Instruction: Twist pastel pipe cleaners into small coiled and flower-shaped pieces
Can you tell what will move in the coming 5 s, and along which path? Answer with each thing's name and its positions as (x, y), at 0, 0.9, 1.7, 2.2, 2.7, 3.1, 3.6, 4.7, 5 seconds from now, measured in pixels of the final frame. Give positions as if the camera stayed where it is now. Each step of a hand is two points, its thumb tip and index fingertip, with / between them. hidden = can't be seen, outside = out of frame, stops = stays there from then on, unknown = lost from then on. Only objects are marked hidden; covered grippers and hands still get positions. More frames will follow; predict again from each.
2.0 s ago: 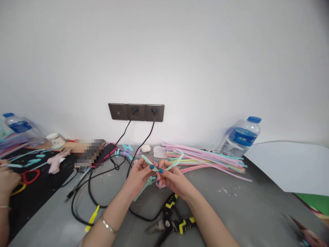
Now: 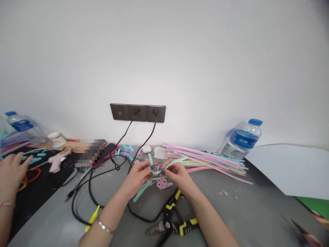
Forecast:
left hand: (155, 166)/(158, 165) (159, 173)/(159, 183) (162, 171)/(163, 173) (160, 169)/(160, 169) (156, 172)/(160, 169) (159, 174)/(160, 171) (159, 169)/(158, 171) (157, 178)/(157, 180) (159, 178)/(160, 177)
right hand: (163, 169)/(162, 169) (164, 162)/(165, 165) (169, 159)/(170, 162) (162, 165)/(163, 169) (162, 165)/(164, 169) (163, 164)/(164, 168) (162, 164)/(164, 169) (163, 164)/(163, 165) (164, 162)/(164, 162)

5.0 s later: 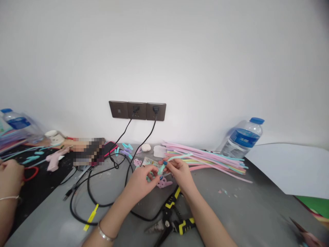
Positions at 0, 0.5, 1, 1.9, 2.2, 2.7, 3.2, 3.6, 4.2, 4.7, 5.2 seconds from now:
left hand: (158, 177)/(159, 176) (156, 173)/(158, 176) (159, 172)/(160, 168) (156, 165)/(159, 164) (155, 162)/(155, 161) (162, 172)/(163, 176) (156, 164)/(156, 163) (164, 178)/(163, 181) (164, 180)/(167, 180) (165, 179)/(167, 193) (162, 177)/(166, 187)
right hand: (164, 161)/(164, 161) (164, 161)/(162, 161) (162, 162)/(163, 163) (159, 167)/(157, 171) (160, 168)/(157, 169) (166, 165)/(162, 166) (164, 168)/(161, 169) (167, 164)/(163, 163) (166, 166)/(163, 162) (164, 164)/(163, 167) (162, 167)/(165, 167)

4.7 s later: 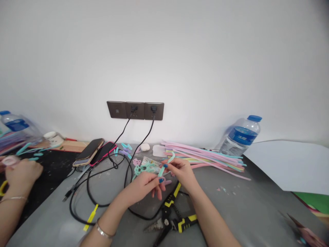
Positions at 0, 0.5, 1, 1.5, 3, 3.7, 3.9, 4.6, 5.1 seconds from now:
mint green pipe cleaner: (162, 170) (161, 169) (161, 168) (160, 167) (158, 169) (159, 180) (158, 176) (157, 170) (157, 169)
left hand: (164, 178)/(166, 192) (161, 176)/(165, 186) (162, 173)/(165, 182) (160, 173)/(164, 177) (160, 173)/(161, 174) (160, 189)/(163, 191) (159, 177)/(164, 183) (157, 176)/(155, 182) (155, 171)/(156, 178)
right hand: (163, 164)/(162, 166) (161, 166)/(163, 166) (163, 163)/(164, 164) (161, 164)/(163, 165) (165, 166)/(163, 168) (161, 173)/(160, 173) (161, 168)/(161, 169) (159, 168)/(159, 164) (159, 167)/(159, 168)

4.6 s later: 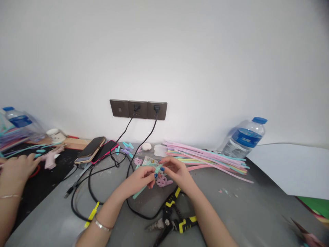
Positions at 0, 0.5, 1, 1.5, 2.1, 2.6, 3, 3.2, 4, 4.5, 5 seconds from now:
mint green pipe cleaner: (158, 169) (158, 169) (158, 169) (160, 170) (158, 167) (159, 163) (158, 164) (157, 164) (154, 170) (162, 161) (162, 162)
branched mint pipe cleaner piece: (151, 178) (151, 178) (151, 178) (151, 178) (151, 178) (151, 178) (151, 178) (151, 178) (151, 178) (152, 171) (155, 165)
left hand: (158, 175)/(157, 181) (157, 171)/(158, 178) (157, 170)/(159, 168) (159, 169)/(157, 169) (155, 168)/(155, 167) (152, 166)/(156, 165) (155, 167)/(156, 165) (154, 166)/(154, 165) (151, 169)/(156, 168) (151, 179)/(147, 180) (151, 171)/(150, 170)
right hand: (161, 167)/(161, 164) (161, 167)/(161, 168) (161, 167)/(160, 168) (163, 167)/(162, 169) (160, 166)/(162, 168) (161, 165)/(161, 159) (160, 165)/(160, 163) (162, 165)/(161, 166) (158, 171)/(155, 171) (162, 165)/(164, 165) (163, 165)/(164, 165)

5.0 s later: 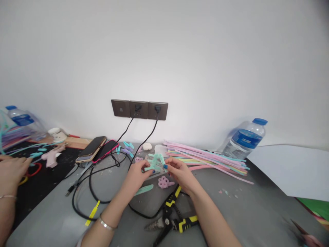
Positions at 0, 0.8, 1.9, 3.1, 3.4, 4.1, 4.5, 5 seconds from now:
mint green pipe cleaner: (163, 162) (158, 168) (161, 168) (158, 166) (159, 164) (159, 167) (160, 167) (164, 162)
branched mint pipe cleaner piece: (156, 164) (154, 155) (161, 156) (155, 155) (159, 156) (158, 159) (160, 160) (165, 158)
left hand: (152, 170)/(150, 170) (155, 163)/(154, 160) (160, 167)/(161, 163) (156, 164)/(152, 160) (160, 167)/(154, 164) (160, 172)/(154, 167) (158, 171)/(155, 167) (145, 189)/(148, 189)
right hand: (164, 165)/(164, 165) (159, 170)/(162, 172) (163, 165)/(162, 163) (160, 168)/(161, 167) (160, 167)/(160, 164) (159, 170)/(158, 167) (160, 169)/(159, 168) (163, 164)/(166, 169)

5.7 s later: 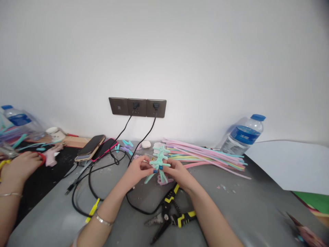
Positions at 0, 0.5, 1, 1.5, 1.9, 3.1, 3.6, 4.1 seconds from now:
mint green pipe cleaner: (160, 164) (157, 171) (157, 171) (161, 162) hidden (156, 161) (156, 161) (146, 153)
branched mint pipe cleaner piece: (160, 158) (156, 164) (156, 164) (161, 158) (163, 175) (157, 163) (157, 160) (163, 158)
folded mint pipe cleaner strip: (151, 176) (148, 183) (147, 183) (148, 188) stops
left hand: (156, 171)/(152, 165) (156, 176)/(151, 178) (157, 175)/(151, 178) (155, 178)/(156, 176) (165, 172)/(162, 173) (155, 166)/(155, 164) (154, 161)/(151, 160) (150, 156)/(146, 157)
right hand: (158, 167)/(161, 169) (157, 174)/(158, 175) (156, 173)/(158, 175) (159, 163)/(163, 167) (158, 165)/(160, 165) (160, 165)/(160, 162) (160, 165)/(160, 163) (173, 152)/(173, 154)

